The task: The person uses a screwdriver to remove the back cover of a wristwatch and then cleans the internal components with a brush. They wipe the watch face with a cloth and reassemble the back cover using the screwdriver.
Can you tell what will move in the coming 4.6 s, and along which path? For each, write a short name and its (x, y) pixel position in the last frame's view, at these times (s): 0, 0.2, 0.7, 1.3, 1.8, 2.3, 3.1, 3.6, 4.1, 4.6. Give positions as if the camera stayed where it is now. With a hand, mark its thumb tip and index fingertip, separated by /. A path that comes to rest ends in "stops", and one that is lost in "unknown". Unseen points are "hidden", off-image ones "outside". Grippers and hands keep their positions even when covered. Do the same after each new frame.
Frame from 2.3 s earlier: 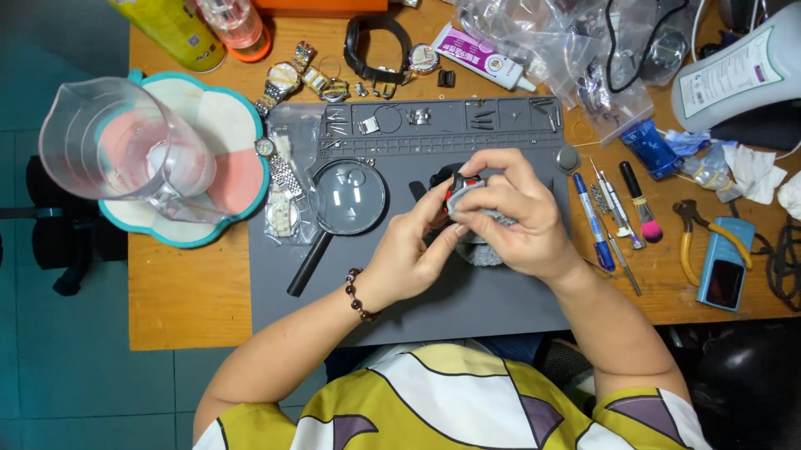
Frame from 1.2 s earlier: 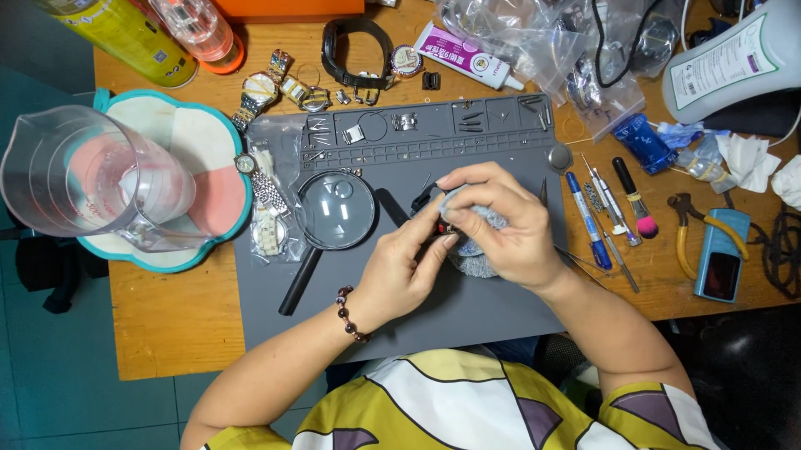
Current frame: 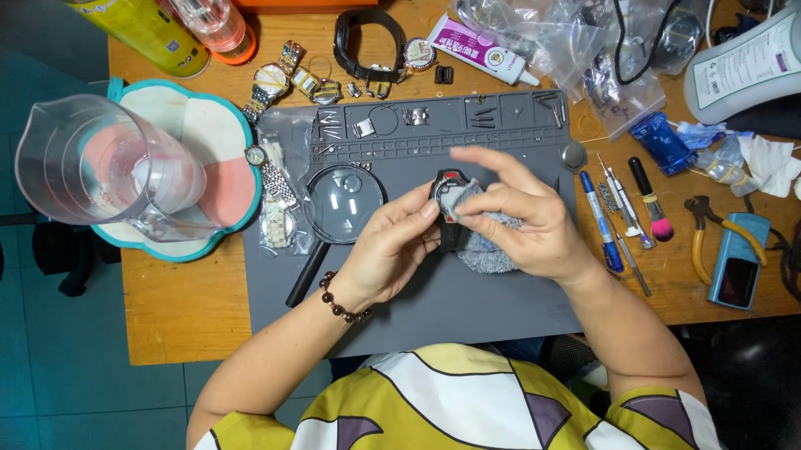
black digital wristwatch with red accents: (451, 196) (439, 183) (379, 147) (427, 190) (404, 178) (416, 178) (374, 168) (449, 197) (444, 198) (424, 193)
gray cleaning cloth: (486, 240) (451, 218) (486, 234) (480, 267) (462, 295) (461, 292) (522, 234) (521, 263) (515, 260) (509, 279)
left hand: (434, 205)/(453, 175) (426, 192)/(443, 160) (367, 167)/(388, 127) (426, 207)/(433, 164) (397, 194)/(411, 163) (392, 191)/(402, 157) (375, 194)/(370, 146) (439, 224)/(453, 175) (475, 239)/(472, 220) (456, 243)/(461, 226)
right hand: (460, 221)/(450, 216) (440, 233)/(433, 231) (484, 203)/(474, 181) (455, 241)/(441, 197) (456, 243)/(458, 230) (444, 246)/(452, 239) (525, 153)/(524, 113) (486, 201)/(462, 178) (493, 221)/(514, 208) (475, 256)/(500, 190)

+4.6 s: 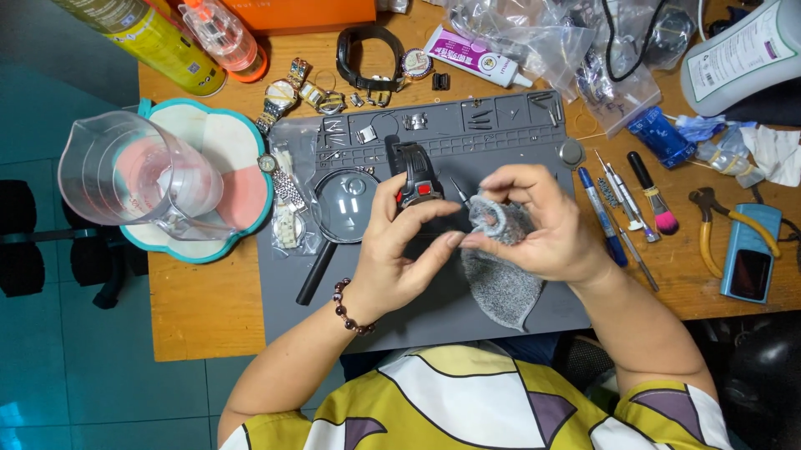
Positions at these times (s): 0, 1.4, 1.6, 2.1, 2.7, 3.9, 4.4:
black digital wristwatch with red accents: (417, 185) (368, 154) (383, 169) (442, 223) (445, 236) (447, 227) (459, 229)
gray cleaning cloth: (502, 265) (498, 259) (505, 212) (471, 193) (504, 185) (504, 182) (531, 169)
left hand: (448, 231)/(452, 214) (378, 176)/(371, 148) (387, 185)/(383, 156) (456, 238)/(454, 218) (464, 248)/(468, 224) (458, 240)/(459, 220) (460, 238)/(462, 220)
right hand: (469, 245)/(489, 181) (489, 191)/(512, 223) (553, 116)/(513, 120) (471, 221)/(481, 204) (459, 238)/(474, 199) (487, 220)/(487, 205) (510, 211)/(526, 214)

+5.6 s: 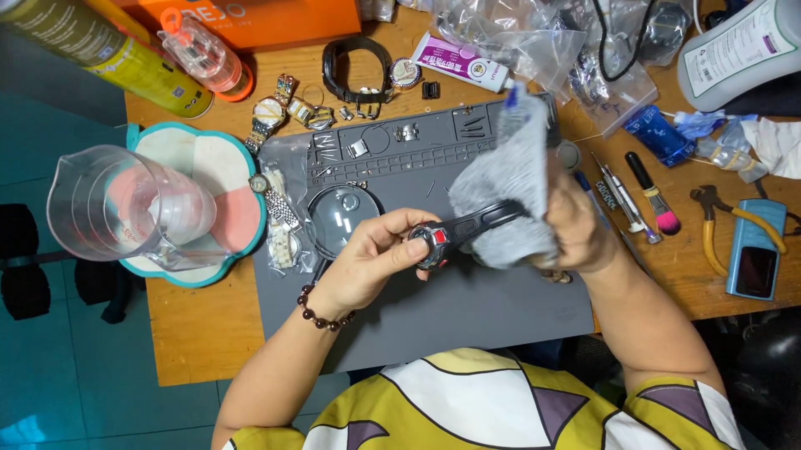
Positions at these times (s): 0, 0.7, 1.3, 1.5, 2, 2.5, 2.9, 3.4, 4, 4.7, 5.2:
black digital wristwatch with red accents: (436, 241) (333, 188) (362, 199) (393, 201) (430, 214) (438, 219) (440, 220) (449, 227) (461, 242) (376, 225) (420, 220)
gray cleaning cloth: (507, 188) (657, 188) (766, 188) stops
round metal watch back cover: (568, 155) (568, 155) (568, 155) (568, 155) (518, 176) (441, 221) (438, 219) (450, 221) (456, 234) hidden hidden
left hand: (425, 244)/(443, 228) (303, 183)/(343, 176) (329, 172)/(372, 179) (375, 180)/(416, 189) (406, 195)/(445, 191) (399, 196)/(442, 194) (404, 197)/(445, 190) (436, 223)/(448, 197) (450, 233)/(458, 216) (365, 212)/(376, 196) (417, 217)/(426, 191)

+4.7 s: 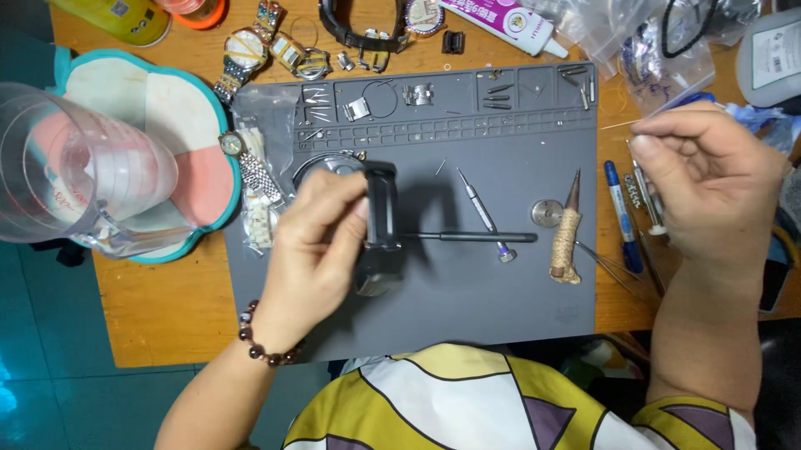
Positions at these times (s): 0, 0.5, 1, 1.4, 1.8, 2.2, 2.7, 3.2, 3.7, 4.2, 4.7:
black digital wristwatch with red accents: (379, 225) (429, 215) (396, 202) (423, 234) (426, 231) (408, 219) (462, 260) (460, 256) (441, 246) stops
round metal watch back cover: hidden hidden (412, 198) hidden hidden hidden hidden hidden hidden (439, 245) (438, 242)
long dark gray screwdriver: (469, 236) (469, 236) (469, 236) (469, 236) (469, 236) (460, 238) (549, 165) (540, 168) stops
left hand: (367, 208)/(381, 188) (425, 211)/(439, 180) (401, 206)/(410, 175) (416, 222)/(417, 164) (418, 227)/(431, 209) (404, 218)/(415, 195) (451, 262)/(465, 232) (455, 258)/(460, 226) (439, 257)/(438, 223) (446, 257)/(440, 209) (433, 257)/(441, 229)
right hand: (637, 133)/(635, 128) (524, 126)/(521, 119) (500, 125)/(500, 121) (506, 135)/(507, 132) (509, 179)/(504, 180) (484, 254)/(484, 239) (541, 211)/(534, 201) (481, 272)/(459, 257) (479, 266)/(462, 254) (461, 341)/(441, 329) (522, 220)/(507, 223)

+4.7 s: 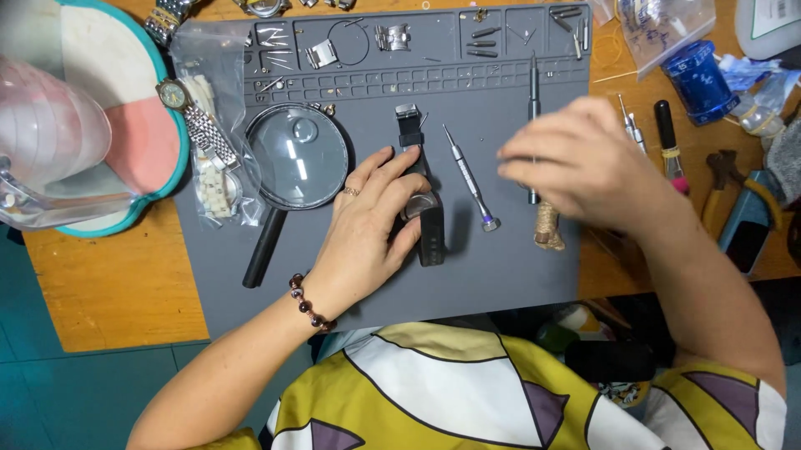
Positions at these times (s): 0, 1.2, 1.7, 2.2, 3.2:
left hand: (416, 221)/(424, 189) (420, 226)/(399, 190) (418, 228)/(401, 191) (422, 227)/(403, 187) (423, 223)/(414, 197)
right hand: (513, 179)/(497, 183) (432, 192)/(429, 196) (428, 191)/(432, 196) (433, 189)/(435, 193) (433, 191)/(443, 178)

